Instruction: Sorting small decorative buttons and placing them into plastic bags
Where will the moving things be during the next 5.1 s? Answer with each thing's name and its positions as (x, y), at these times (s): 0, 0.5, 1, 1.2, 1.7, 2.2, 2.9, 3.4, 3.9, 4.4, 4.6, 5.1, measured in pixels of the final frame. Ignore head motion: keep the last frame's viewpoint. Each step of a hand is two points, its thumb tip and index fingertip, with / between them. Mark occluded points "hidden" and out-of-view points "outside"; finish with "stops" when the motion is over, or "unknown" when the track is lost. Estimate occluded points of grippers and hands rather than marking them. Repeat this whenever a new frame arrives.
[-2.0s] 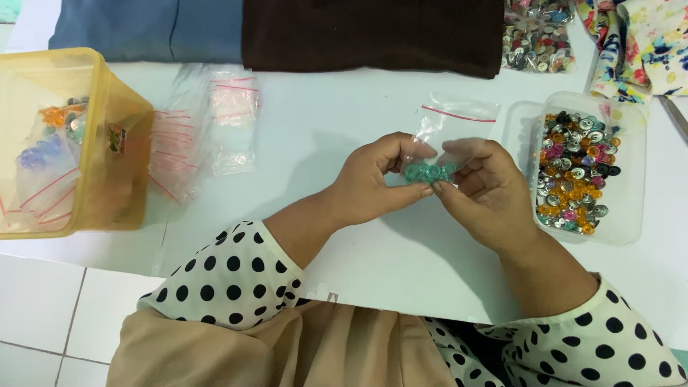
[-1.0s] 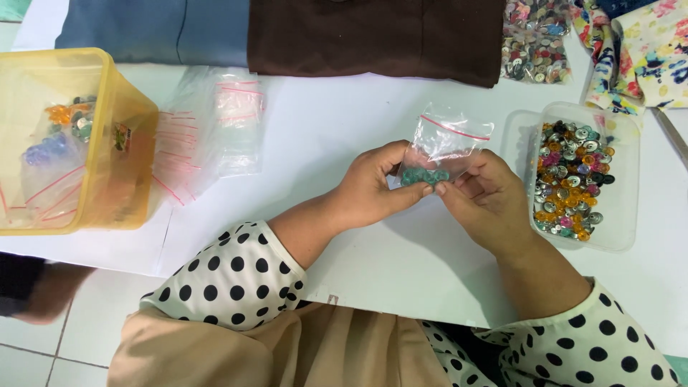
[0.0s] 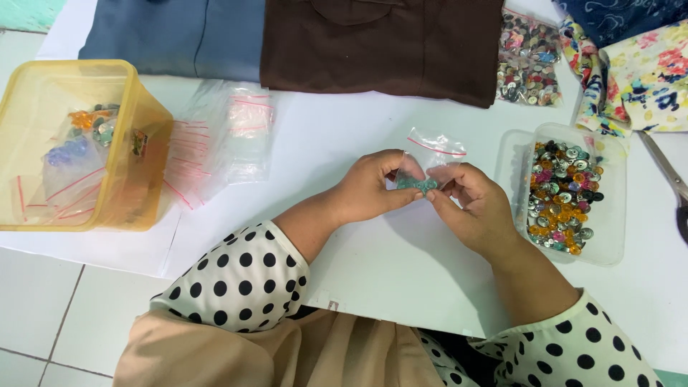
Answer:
small zip bag of teal buttons: (428, 163) (433, 165) (433, 175) (433, 174) (430, 172) (433, 178) (432, 180) (432, 187) (432, 193) (429, 172) (412, 202) (409, 200)
left hand: (418, 193)/(420, 178) (420, 189)/(420, 180) (420, 181)/(418, 178) (418, 181)/(417, 178) (419, 182)/(419, 174) (420, 188)/(421, 182) (419, 180)/(420, 175) (423, 185)/(426, 174) (423, 183)/(427, 181) (413, 173)/(416, 173) (396, 216)/(393, 218) (384, 239)/(387, 220)
right hand: (428, 194)/(430, 180) (432, 191)/(434, 180) (439, 185)/(437, 183) (438, 184)/(436, 183) (435, 185)/(436, 184) (440, 185)/(443, 182) (439, 184)/(444, 185) (449, 184)/(452, 177) (458, 188)/(452, 183) (444, 182)/(439, 180) (424, 221)/(423, 227) (415, 234)/(413, 225)

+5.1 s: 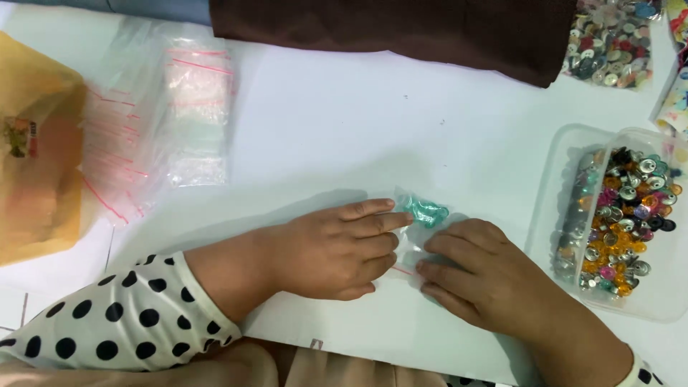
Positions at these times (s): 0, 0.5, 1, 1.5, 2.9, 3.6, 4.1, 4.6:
small zip bag of teal buttons: (417, 231) (409, 232) (406, 233) (406, 231) (382, 252) (363, 334) outside outside
left hand: (380, 281)/(386, 255) (358, 284)/(393, 256) (350, 275)/(386, 259) (356, 262)/(376, 258) (362, 296)/(364, 296) outside/(336, 378) outside outside
right hand: (423, 283)/(420, 269) (413, 303)/(405, 254) (427, 287)/(427, 256) (414, 291)/(413, 254) (390, 312)/(385, 291) (367, 369)/(365, 366) outside outside

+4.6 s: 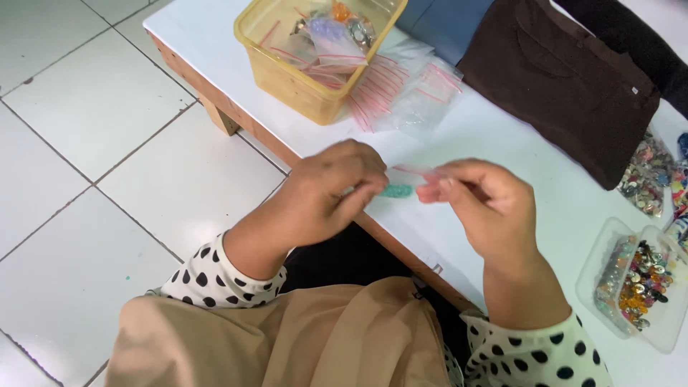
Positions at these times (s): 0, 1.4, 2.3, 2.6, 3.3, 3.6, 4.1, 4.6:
small zip bag of teal buttons: (402, 183) (401, 44) hidden hidden hidden hidden hidden hidden
left hand: (377, 182)/(385, 182) (452, 288)/(475, 256) (597, 293)/(613, 276) (594, 287)/(619, 277) (592, 285)/(611, 275) (592, 284)/(618, 277) (636, 269)/(642, 269) (609, 258)/(608, 260)
right hand: (439, 180)/(433, 174) (524, 270)/(520, 258) (654, 273)/(640, 255) (678, 304)/(647, 281) (649, 277)/(622, 260) outside/(675, 273) (657, 315)/(647, 309) (646, 303)/(638, 299)

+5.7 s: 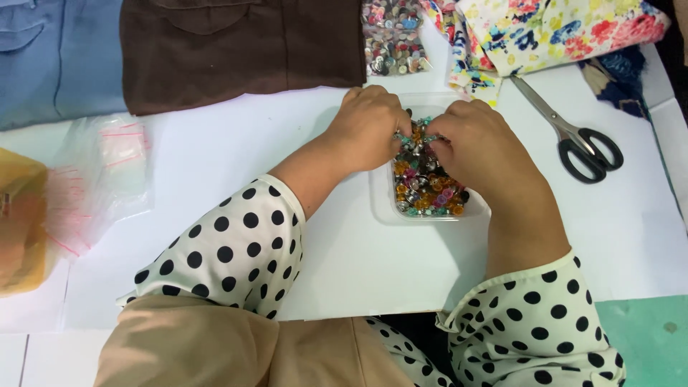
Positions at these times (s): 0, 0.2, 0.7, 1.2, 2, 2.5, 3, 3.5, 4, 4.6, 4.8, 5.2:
teal button: (401, 137) (397, 134) (353, 173) (314, 208) stops
teal button: (432, 139) (431, 130) (380, 174) (331, 217) stops
teal button: hidden hidden hidden hidden hidden hidden hidden (430, 117) (413, 133) (427, 117) (441, 105) (453, 97)
left hand: (393, 140)/(400, 137) (393, 141)/(400, 136) (308, 208)/(308, 206) (313, 215)/(310, 202) (316, 214)/(311, 199) (316, 213)/(312, 199) (317, 215)/(313, 199) (318, 215)/(315, 199) (317, 215)/(314, 199) (324, 184)/(321, 186) (389, 164)/(389, 162) (409, 137)/(418, 147)
right hand: (436, 144)/(435, 137) (430, 136)/(428, 126) (323, 217)/(329, 214) (355, 191)/(352, 184) (443, 154)/(446, 147) (415, 158)/(412, 158) (422, 132)/(414, 127) (437, 120)/(426, 113) (420, 134)/(415, 128) (435, 122)/(432, 118) (445, 110)/(443, 104) (458, 102)/(457, 97)

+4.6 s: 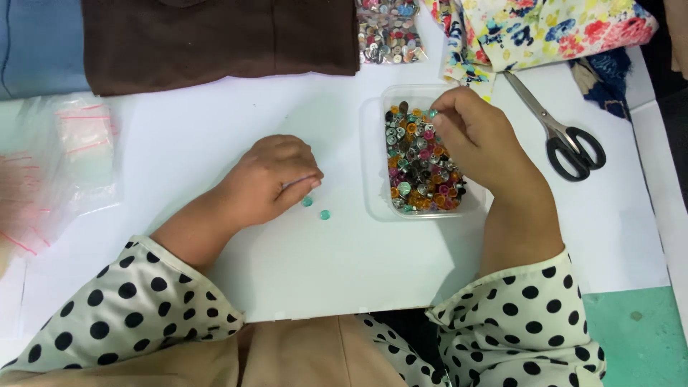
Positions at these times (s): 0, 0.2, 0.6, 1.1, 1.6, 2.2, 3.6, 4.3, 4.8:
teal button: (432, 113) (444, 100) (453, 91) (458, 83) (459, 79) (334, 215) hidden hidden hidden
teal button: hidden hidden hidden hidden (411, 133) (286, 199) hidden hidden hidden
left hand: (322, 180)/(318, 181) (392, 161)/(392, 159) (408, 132)/(417, 142) (442, 136)/(438, 129) (405, 139)/(412, 128) (281, 202)/(280, 197) (357, 228)/(363, 203) (398, 226)/(398, 208) (419, 146)/(415, 150)
right hand: (441, 118)/(437, 114) (451, 106)/(449, 100) (465, 99)/(464, 93) (473, 93)/(471, 85) (465, 90)/(467, 82) (325, 216)/(328, 209) (425, 148)/(413, 142) (433, 146)/(424, 142) (449, 124)/(442, 127)

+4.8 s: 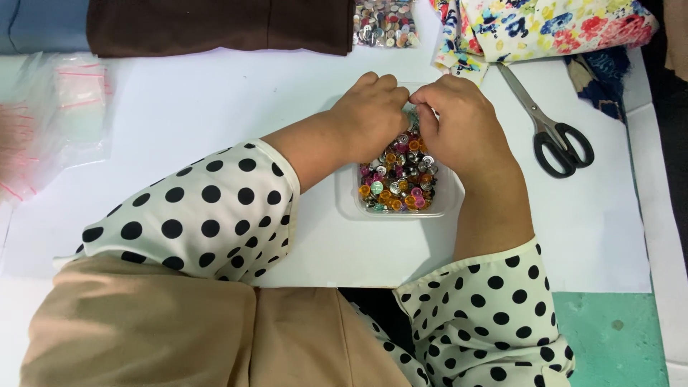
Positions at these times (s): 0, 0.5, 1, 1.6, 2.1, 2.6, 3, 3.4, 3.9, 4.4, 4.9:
teal button: hidden hidden hidden (244, 155) (249, 169) (264, 178) (264, 178) (264, 178) hidden hidden hidden
left hand: (396, 129)/(392, 132) (381, 137)/(387, 132) (384, 133)/(394, 124) (246, 161)/(245, 152) (241, 171)/(239, 165) (238, 175)/(236, 159) (235, 171)/(234, 149) (242, 162)/(243, 144) (376, 112)/(387, 115) (386, 111)/(396, 112) (379, 111)/(385, 112)
right hand: (423, 105)/(416, 107) (421, 105)/(411, 106) (420, 101)/(411, 101) (335, 131)/(324, 130) (257, 174)/(241, 167) (257, 171)/(243, 162) (416, 98)/(401, 87) (414, 112)/(405, 103) (422, 124)/(414, 113) stops

